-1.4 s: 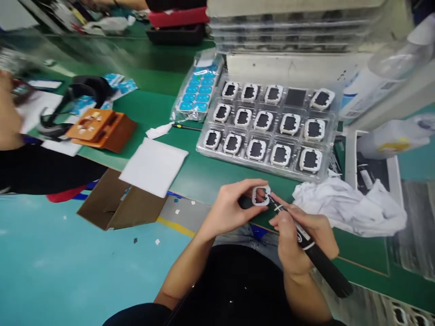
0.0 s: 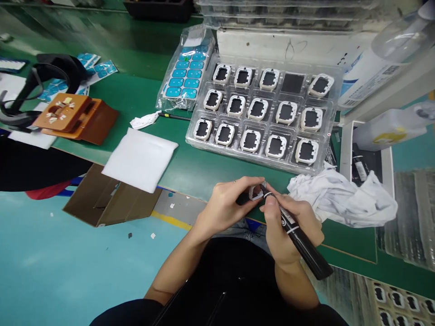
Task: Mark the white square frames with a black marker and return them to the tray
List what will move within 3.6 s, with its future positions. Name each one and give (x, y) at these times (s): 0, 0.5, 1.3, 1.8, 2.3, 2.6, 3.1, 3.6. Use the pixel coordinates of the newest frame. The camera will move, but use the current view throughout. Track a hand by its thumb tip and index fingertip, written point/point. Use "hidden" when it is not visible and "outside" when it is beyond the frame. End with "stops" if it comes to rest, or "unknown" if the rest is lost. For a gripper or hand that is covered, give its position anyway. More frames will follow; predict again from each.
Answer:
black marker: (296, 234) (295, 235) (299, 231) (304, 237) (323, 251) (317, 246) (305, 240) (301, 233)
white square frame: (257, 192) (255, 191) (255, 191) (256, 189) (248, 174) (286, 156) (290, 138) (295, 81)
left hand: (261, 196)/(263, 182) (260, 196)/(263, 182) (263, 202)/(263, 182) (268, 206)/(262, 180) (262, 185)/(255, 159) (299, 175)/(298, 136) (310, 152)/(300, 117) (302, 85)/(300, 73)
right hand: (265, 196)/(269, 199) (266, 197)/(269, 199) (268, 199)/(272, 203) (271, 205)/(276, 207) (295, 215)/(299, 219) (288, 211)/(294, 215) (279, 208)/(282, 212) (280, 206)/(280, 210)

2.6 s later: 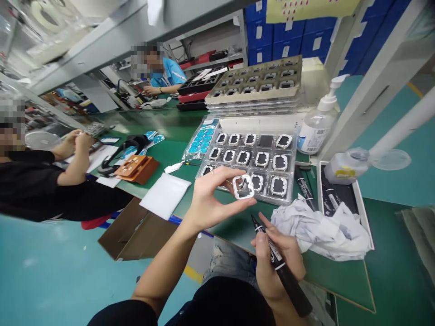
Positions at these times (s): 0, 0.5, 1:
black marker: (280, 264) (273, 261) (271, 255)
white square frame: (243, 187) (248, 175) (266, 137)
left hand: (255, 200)/(247, 174) (260, 184)/(254, 162) (270, 140)/(269, 132)

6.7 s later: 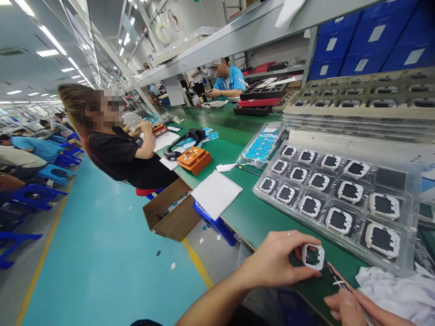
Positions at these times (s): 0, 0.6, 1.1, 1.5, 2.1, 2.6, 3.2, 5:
white square frame: (313, 256) (308, 256) (309, 258) (311, 260) (311, 260) (310, 260) (310, 260) (391, 177)
left hand: (332, 286)/(321, 245) (321, 276)/(319, 246) (316, 272)/(319, 249) (315, 271)/(320, 251) (315, 270)/(318, 251) (315, 271)/(318, 252) (320, 281)/(318, 252) (403, 188)/(401, 166)

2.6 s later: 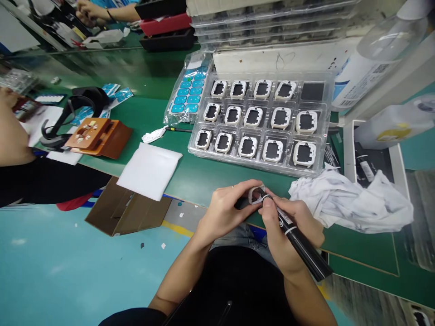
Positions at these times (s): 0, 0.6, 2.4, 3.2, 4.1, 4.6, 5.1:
black marker: (295, 235) (302, 237) hidden (344, 238) (343, 247) stops
white square frame: (285, 90) (285, 90) (285, 90) (285, 90) (274, 69) (288, 26) outside
white square frame: (256, 195) (256, 195) (319, 88) (323, 85) (325, 59) (339, 10) outside
clear plastic tray of frames: (257, 118) (257, 118) (257, 118) (257, 118) (235, 107) (258, 33) outside
left hand: (261, 201)/(262, 185) (265, 207)/(262, 185) (326, 96)/(327, 73) (227, 161)/(227, 159) (208, 139)/(193, 151) unknown

